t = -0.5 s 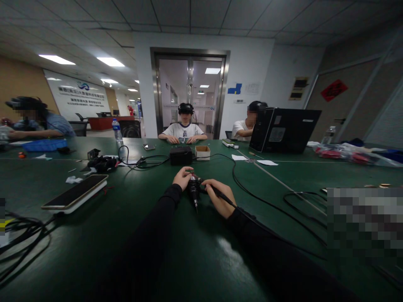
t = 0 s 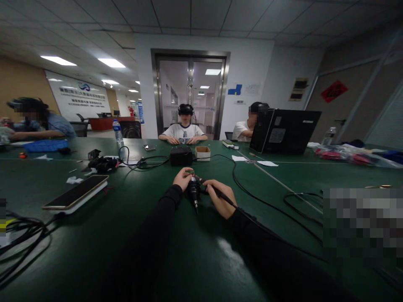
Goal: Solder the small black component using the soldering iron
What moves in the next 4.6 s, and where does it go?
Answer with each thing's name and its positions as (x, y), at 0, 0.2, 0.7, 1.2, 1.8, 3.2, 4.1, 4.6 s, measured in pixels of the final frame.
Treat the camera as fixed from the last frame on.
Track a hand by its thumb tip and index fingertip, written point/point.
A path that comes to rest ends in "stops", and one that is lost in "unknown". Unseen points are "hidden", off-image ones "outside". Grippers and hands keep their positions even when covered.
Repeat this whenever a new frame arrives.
black cylindrical motor component with metal shaft: (195, 190) (195, 190) (195, 190) (193, 189) (194, 189) (91, 229) (196, 192) (195, 193)
left hand: (192, 176)/(192, 171) (192, 176)/(193, 171) (192, 176)/(193, 171) (188, 178)/(190, 173) (203, 187)/(195, 180) (95, 232)/(100, 206) (203, 196)/(194, 177) (198, 173)/(196, 182)

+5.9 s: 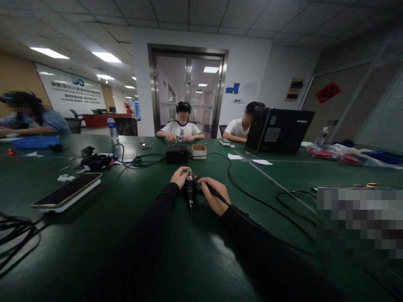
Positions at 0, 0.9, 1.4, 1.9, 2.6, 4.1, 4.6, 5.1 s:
right hand: (204, 184)/(197, 184) (204, 184)/(197, 183) (204, 183)/(198, 184) (205, 183)/(198, 184) (205, 183)/(198, 184) (210, 179)/(205, 179) stops

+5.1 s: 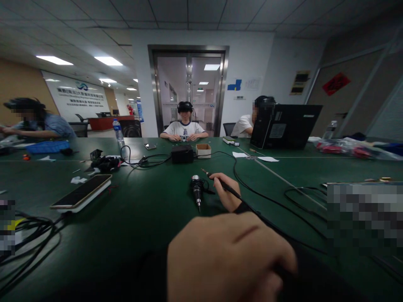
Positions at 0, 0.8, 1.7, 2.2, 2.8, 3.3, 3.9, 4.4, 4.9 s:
black cylindrical motor component with metal shaft: (197, 189) (198, 188) (108, 222) (82, 232) (113, 225) (182, 196) (198, 190) stops
left hand: (249, 247)/(263, 236) (204, 196)/(197, 178) (115, 227)/(117, 202) (92, 232)/(95, 210) (122, 229)/(121, 204) (188, 204)/(181, 184) (207, 193)/(194, 175) (196, 174)/(197, 180) (197, 174)/(197, 170)

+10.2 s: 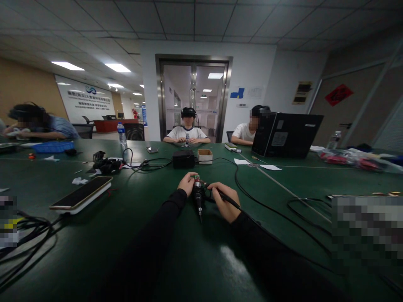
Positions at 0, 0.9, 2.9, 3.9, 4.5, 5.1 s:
black cylindrical motor component with metal shaft: (199, 195) (198, 195) (114, 227) (199, 199) stops
left hand: (194, 180)/(198, 175) (194, 179)/(197, 177) (119, 232)/(125, 206) (201, 180)/(194, 183) (196, 182)/(199, 180) (195, 183)/(198, 178)

